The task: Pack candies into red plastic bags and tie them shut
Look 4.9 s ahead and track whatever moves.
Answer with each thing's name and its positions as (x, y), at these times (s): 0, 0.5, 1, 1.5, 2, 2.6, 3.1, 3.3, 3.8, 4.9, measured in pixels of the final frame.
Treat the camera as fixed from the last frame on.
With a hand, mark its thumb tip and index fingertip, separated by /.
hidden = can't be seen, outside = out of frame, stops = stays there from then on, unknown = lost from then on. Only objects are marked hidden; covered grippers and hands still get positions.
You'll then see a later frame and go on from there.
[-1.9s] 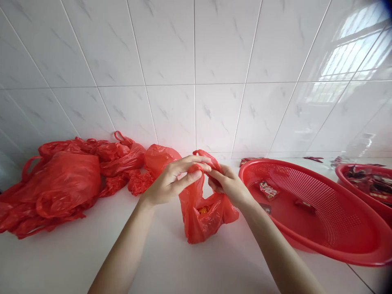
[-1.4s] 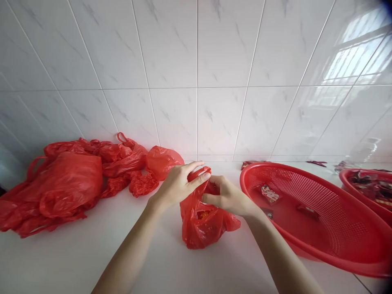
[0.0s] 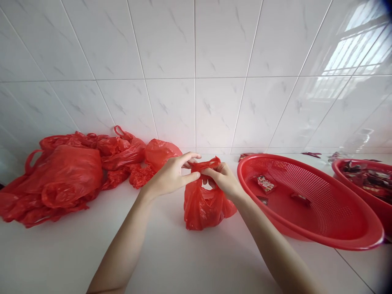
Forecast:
small filled red plastic bag: (206, 204) (205, 201) (204, 204) (204, 203) (202, 203) (200, 205) (204, 201) (206, 203) (196, 207) (192, 203)
left hand: (200, 172)/(204, 158) (196, 167)/(204, 165) (198, 170)/(187, 177) (199, 167)/(196, 178) (197, 166)/(200, 164) (192, 173)/(192, 167) (208, 182)/(211, 176) (211, 173)/(208, 179) (194, 152)/(193, 159) (199, 155)/(194, 165)
right hand: (202, 170)/(203, 179) (209, 180)/(204, 174) (214, 178)/(205, 178) (204, 178)/(200, 168) (210, 186)/(206, 190) (227, 232)/(224, 239) (208, 168)/(210, 169) (203, 181)/(202, 158) (193, 199)/(195, 197) (188, 207)/(189, 202)

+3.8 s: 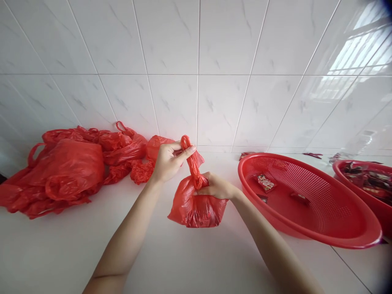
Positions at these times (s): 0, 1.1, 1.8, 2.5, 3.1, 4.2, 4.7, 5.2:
small filled red plastic bag: (197, 203) (193, 199) (199, 203) (196, 201) (199, 204) hidden outside outside
left hand: (197, 148)/(195, 155) (201, 151)/(196, 161) (200, 152)/(194, 161) (201, 153)/(194, 162) (197, 148)/(194, 143) unknown
right hand: (194, 194)/(196, 193) (189, 202)/(190, 198) (189, 198)/(192, 199) (190, 192)/(204, 191) (192, 192)/(206, 194) (228, 183)/(219, 178) (234, 211)/(227, 208) (210, 232)/(205, 234)

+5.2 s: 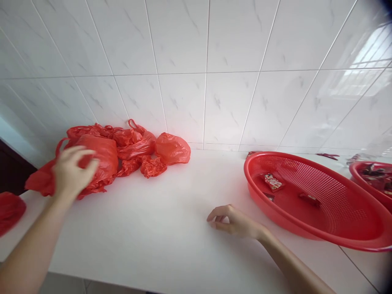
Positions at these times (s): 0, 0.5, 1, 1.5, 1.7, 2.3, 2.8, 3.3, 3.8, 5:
thin red plastic bag: (153, 166) (176, 177) (221, 186) (218, 186) (203, 179) (200, 183) (203, 190) (202, 189) (204, 195) (207, 201)
left hand: (118, 161)/(115, 155) (167, 172)/(169, 173) (206, 190)/(210, 192) (203, 191)/(205, 184) (184, 175)/(185, 176) (170, 167)/(173, 164) (192, 183)/(194, 179) (182, 194)/(191, 184) (196, 194)/(197, 195) (187, 189)/(187, 194)
right hand: (213, 224)/(208, 226) (217, 204)/(212, 198) (227, 192)/(222, 179) (230, 192)/(231, 192) (230, 192)/(234, 195) (235, 203)/(229, 203) (220, 212)/(218, 209) (223, 202)/(219, 203) (220, 209)/(210, 198) (231, 199)/(224, 197)

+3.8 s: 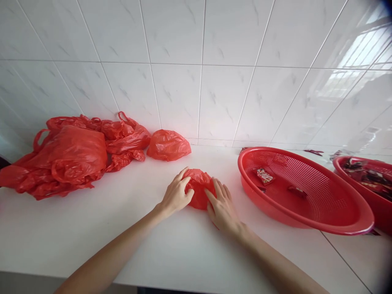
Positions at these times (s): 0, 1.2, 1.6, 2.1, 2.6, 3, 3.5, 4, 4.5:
thin red plastic bag: (198, 189) (202, 194) (198, 199) (195, 200) (194, 204) (189, 200) (192, 201) (194, 203) (196, 205)
left hand: (190, 188)/(191, 189) (181, 183)/(181, 188) (168, 200)/(173, 193) (177, 193)/(187, 181) (172, 194)/(184, 188) (161, 193)/(179, 181) (162, 195)/(177, 181) unknown
right hand: (214, 203)/(204, 192) (225, 193)/(219, 191) (229, 210)/(228, 204) (221, 206)/(212, 189) (227, 207)/(226, 207) (223, 203)/(228, 207) (221, 197)/(225, 197) (209, 202)/(201, 199) (217, 217)/(214, 200)

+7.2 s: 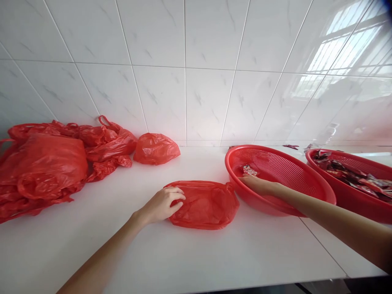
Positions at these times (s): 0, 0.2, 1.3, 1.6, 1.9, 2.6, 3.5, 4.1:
handful of wrapped candies: hidden hidden (258, 180) (258, 192) (250, 184) hidden (213, 183) (183, 187)
left hand: (183, 202)/(187, 202) (183, 202)/(187, 202) (182, 203)/(188, 204) (181, 204)/(188, 205) (182, 204)/(189, 204) (182, 204)/(189, 204) (177, 196)/(184, 195) unknown

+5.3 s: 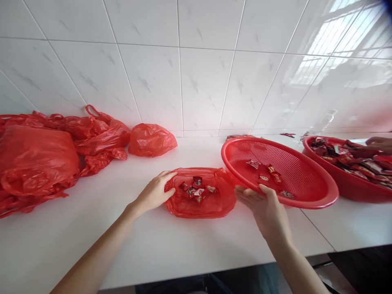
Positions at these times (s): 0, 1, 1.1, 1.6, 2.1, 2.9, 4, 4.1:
thin red plastic bag: (200, 194) (199, 195) (197, 195) (194, 182) (187, 177) (195, 178) (191, 178) (190, 177)
red perforated plastic basket: (279, 172) (295, 172) stops
left hand: (174, 187)/(181, 171) (175, 192)/(181, 177) (169, 194)/(180, 178) (166, 183)/(169, 164) (151, 183)/(163, 152) (181, 172)/(191, 175) (175, 189)/(175, 188) unknown
right hand: (259, 185)/(252, 192) (203, 194)/(198, 196) (207, 193)/(205, 191) (219, 184)/(210, 166) (219, 180)/(206, 167) (205, 170)/(192, 163) (220, 170)/(202, 157) (227, 169)/(205, 157)

